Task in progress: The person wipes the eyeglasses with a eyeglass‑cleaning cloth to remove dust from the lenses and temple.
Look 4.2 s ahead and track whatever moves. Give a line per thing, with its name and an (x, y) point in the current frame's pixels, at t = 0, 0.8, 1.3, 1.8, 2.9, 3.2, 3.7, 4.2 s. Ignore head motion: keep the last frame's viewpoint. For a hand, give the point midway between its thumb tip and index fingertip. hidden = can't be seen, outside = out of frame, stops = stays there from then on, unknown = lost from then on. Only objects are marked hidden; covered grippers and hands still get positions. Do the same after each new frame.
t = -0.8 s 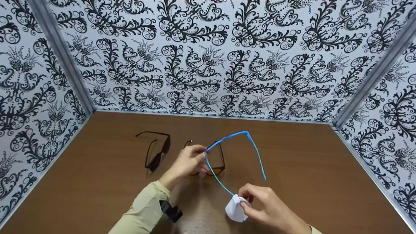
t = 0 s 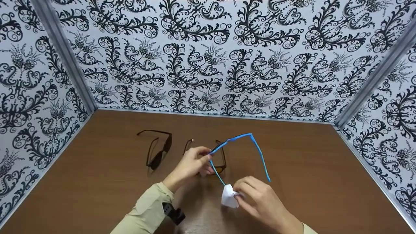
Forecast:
blue-framed sunglasses: (231, 140) (234, 147) (236, 144) (228, 140) (231, 135) (245, 133) (257, 133) (270, 163)
white cleaning cloth: (229, 196) (226, 187) (227, 181) (236, 189) (274, 186) (278, 184) (276, 186) (277, 189)
left hand: (214, 157) (223, 168) (225, 167) (219, 162) (220, 154) (231, 150) (237, 145) (251, 164)
right hand: (235, 195) (232, 178) (233, 174) (242, 186) (287, 182) (291, 180) (289, 182) (289, 185)

